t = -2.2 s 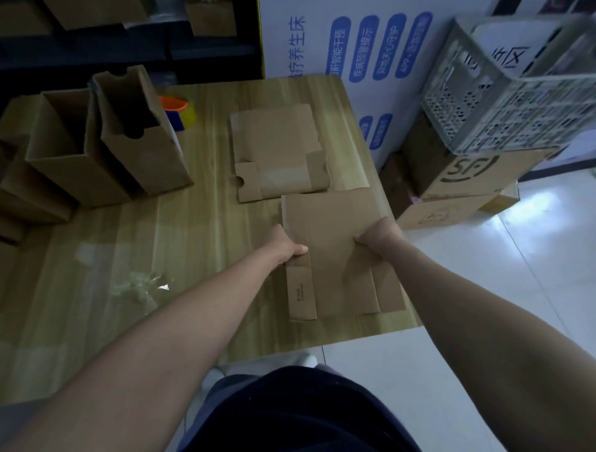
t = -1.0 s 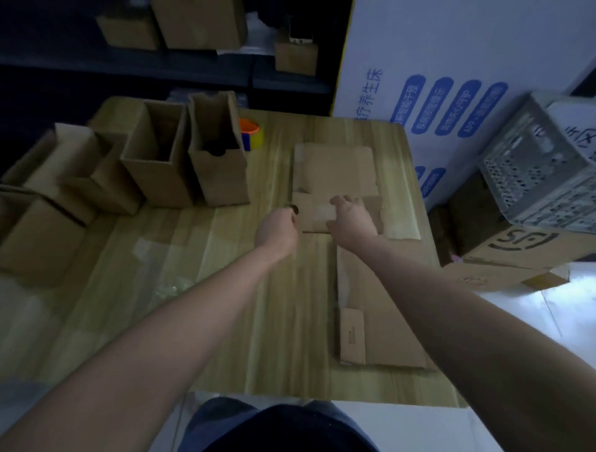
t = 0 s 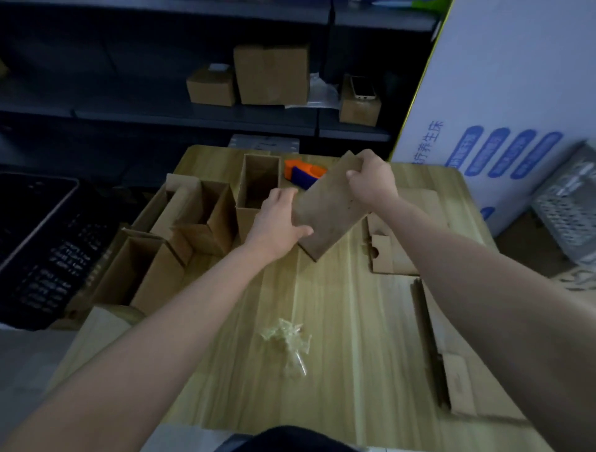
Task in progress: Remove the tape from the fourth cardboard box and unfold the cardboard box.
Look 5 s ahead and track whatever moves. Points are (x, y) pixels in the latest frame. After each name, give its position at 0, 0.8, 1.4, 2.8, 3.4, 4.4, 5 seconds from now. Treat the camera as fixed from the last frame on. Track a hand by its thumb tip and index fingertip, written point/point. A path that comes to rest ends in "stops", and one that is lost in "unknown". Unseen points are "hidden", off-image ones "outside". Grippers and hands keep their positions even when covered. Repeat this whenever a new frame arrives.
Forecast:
cardboard box with white label: (328, 205) (378, 283) (378, 285) (357, 270) (374, 280) (377, 280) (395, 290)
clear tape strip: hidden hidden hidden hidden (378, 253) (323, 263) (371, 271)
left hand: (314, 226)/(296, 184) (388, 306)/(371, 247) (361, 268)/(353, 263) (336, 234)/(343, 233) (348, 254)/(349, 249) (314, 260)/(316, 259) (366, 265)/(359, 266)
right hand: (352, 168)/(358, 153) (388, 309)/(379, 236) (381, 308)/(383, 232) (366, 282)/(375, 208) (399, 272)/(391, 212) (422, 261)/(405, 225) (388, 314)/(386, 239)

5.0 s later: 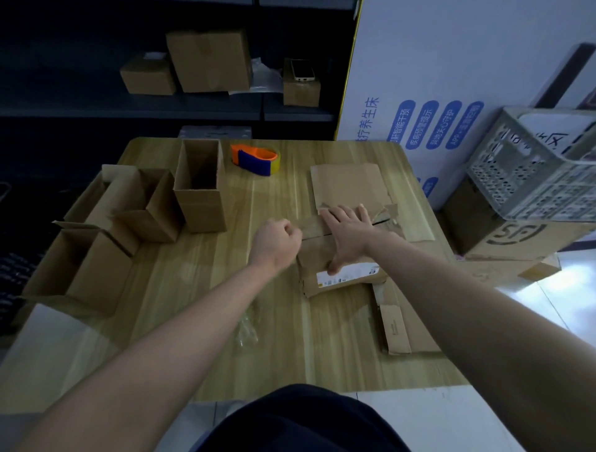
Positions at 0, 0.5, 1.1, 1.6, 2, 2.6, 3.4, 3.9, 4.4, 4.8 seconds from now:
cardboard box with white label: (343, 256) (336, 249) (329, 222) (308, 227) (303, 243) (292, 249) (288, 253) (295, 248) (297, 242) (298, 233)
clear tape strip: (304, 233) (286, 227) (193, 235) (247, 311) (248, 309) (227, 299) hidden hidden hidden hidden
left hand: (299, 228)/(295, 231) (273, 219)/(271, 226) (176, 241)/(169, 235) (240, 312)/(242, 303) (234, 299)/(231, 278) (204, 277)/(214, 271) (244, 216)/(245, 226) (255, 223)/(254, 223) (252, 238)/(252, 197) (256, 240)/(252, 191)
right hand: (326, 272)/(321, 205) (317, 263)/(322, 200) (321, 240)/(330, 177) (304, 247)/(311, 180) (300, 260)/(306, 194) (282, 264)/(289, 200) (277, 231)/(293, 200) (306, 225)/(325, 197) (307, 219)/(337, 197) (311, 222)/(351, 184)

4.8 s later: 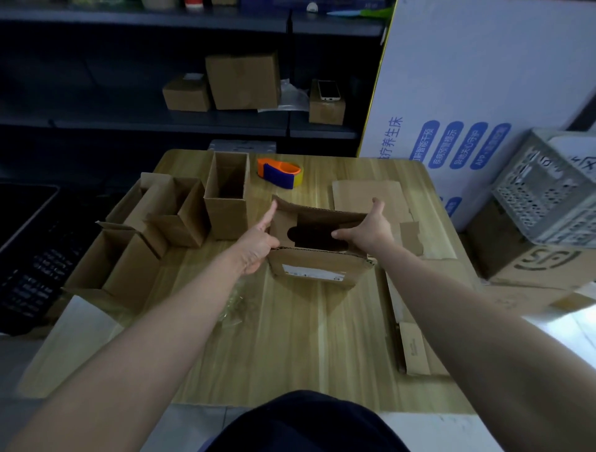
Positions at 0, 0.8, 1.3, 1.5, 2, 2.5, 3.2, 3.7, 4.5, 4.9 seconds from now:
cardboard box with white label: (319, 244) (316, 251) (308, 244) (304, 243) (313, 259) (327, 288) (330, 264) (332, 218) (306, 218) (303, 209)
left hand: (278, 248)/(277, 201) (280, 252)/(274, 208) (285, 231)/(263, 211) (277, 232)/(264, 231) (269, 205)/(279, 208) (265, 217)/(272, 221) (301, 255)/(279, 245) (297, 233)/(282, 227) (286, 244)/(285, 223) (283, 228)/(286, 212)
right hand: (332, 234)/(372, 199) (344, 241)/(370, 218) (357, 236)/(351, 223) (340, 235)/(340, 219) (330, 214)/(331, 226) (345, 246)/(369, 244) (363, 266)/(369, 266) (359, 238)/(361, 227) (328, 251)/(329, 229) (327, 234)/(327, 219)

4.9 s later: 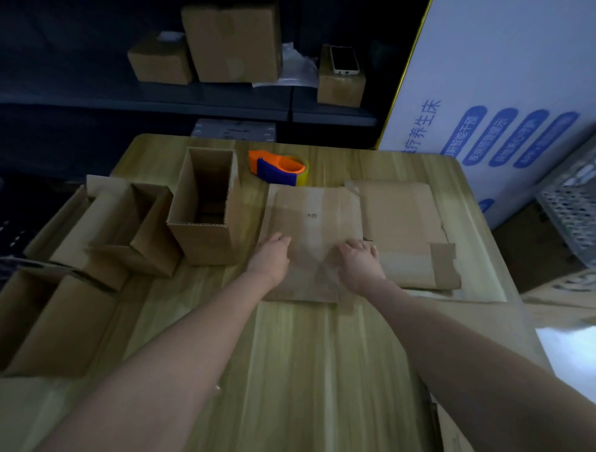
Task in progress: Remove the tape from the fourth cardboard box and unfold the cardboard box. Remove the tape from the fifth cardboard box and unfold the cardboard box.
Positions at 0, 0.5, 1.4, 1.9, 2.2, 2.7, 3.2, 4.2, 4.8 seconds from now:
cardboard box with white label: (310, 242) (238, 325) stops
plain brown cardboard box: (207, 205) (213, 207) (260, 222) (337, 343) (338, 343) (343, 356) (324, 356) (346, 305) (356, 352)
left hand: (282, 255)/(286, 233) (173, 207)/(186, 191) (211, 284)/(170, 187) (316, 429)/(301, 318) (285, 367)/(278, 330) (287, 364)/(283, 360) (272, 432)/(296, 306) (278, 276)/(286, 302) (312, 343)/(306, 326)
right hand: (339, 265)/(339, 242) (206, 237)/(208, 198) (282, 174)/(282, 186) (333, 401)/(340, 292) (331, 404)/(338, 295) (317, 408)/(345, 302) (326, 422)/(366, 329) (369, 342)/(382, 335) (331, 393)/(362, 299)

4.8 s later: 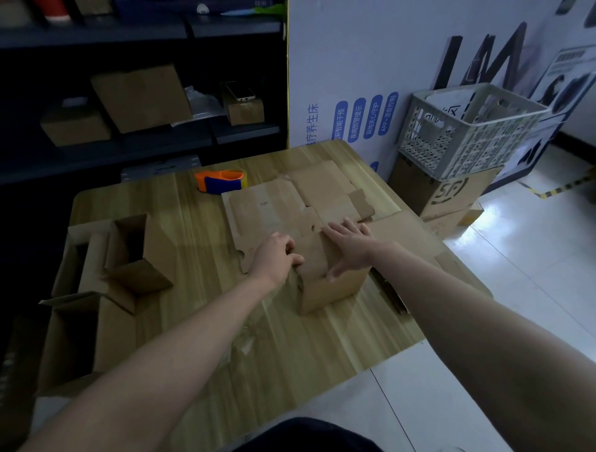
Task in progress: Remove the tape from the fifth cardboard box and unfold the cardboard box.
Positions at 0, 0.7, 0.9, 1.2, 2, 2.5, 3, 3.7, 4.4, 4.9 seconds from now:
plain brown cardboard box: (331, 270) (333, 271) (332, 273) (332, 273) (334, 272) (331, 271) (317, 271) (320, 275) (321, 284) (320, 283)
clear tape strip: hidden hidden hidden hidden hidden hidden (294, 254) (319, 260) (287, 258) (288, 259)
left hand: (303, 256)/(296, 249) (298, 256)/(298, 260) (297, 257)/(296, 263) (295, 260)/(300, 265) (299, 257)/(304, 261) (297, 247)/(296, 249) (279, 241)/(279, 236) (327, 261)/(312, 260) (272, 256)/(271, 247) (283, 253)/(277, 256)
right hand: (325, 278)/(321, 224) (325, 279)/(322, 223) (326, 281)/(321, 224) (329, 282)/(322, 226) (328, 280)/(323, 224) (326, 278)/(322, 223) (303, 283)/(289, 216) (333, 285)/(343, 229) (318, 295)/(324, 240) (316, 293)/(321, 236)

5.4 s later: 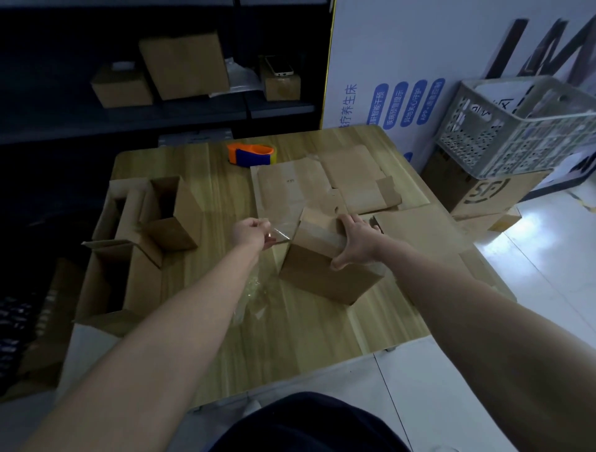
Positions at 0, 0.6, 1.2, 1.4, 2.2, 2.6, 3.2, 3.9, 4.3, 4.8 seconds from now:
plain brown cardboard box: (331, 256) (334, 226) (312, 238) (305, 248) (313, 257) (341, 259) (345, 237) (344, 228) (343, 230) (348, 247)
clear tape strip: (279, 234) (235, 260) (251, 292) (255, 296) (254, 290) hidden hidden hidden hidden hidden
left hand: (265, 227)/(267, 225) (221, 251)/(218, 244) (264, 304)/(258, 297) (258, 303)/(256, 307) (219, 272)/(221, 272) (320, 230)/(308, 223) (324, 242)/(307, 207) (326, 233)/(304, 197) (319, 222)/(296, 190) (304, 205)/(311, 201)
right hand: (327, 268)/(336, 218) (338, 243)/(353, 193) (320, 255)/(328, 197) (313, 266)/(317, 208) (313, 273)/(318, 217) (325, 238)/(341, 222) (352, 215)/(387, 203) (377, 228)/(377, 225) (390, 232)/(382, 227) (363, 220)/(367, 229)

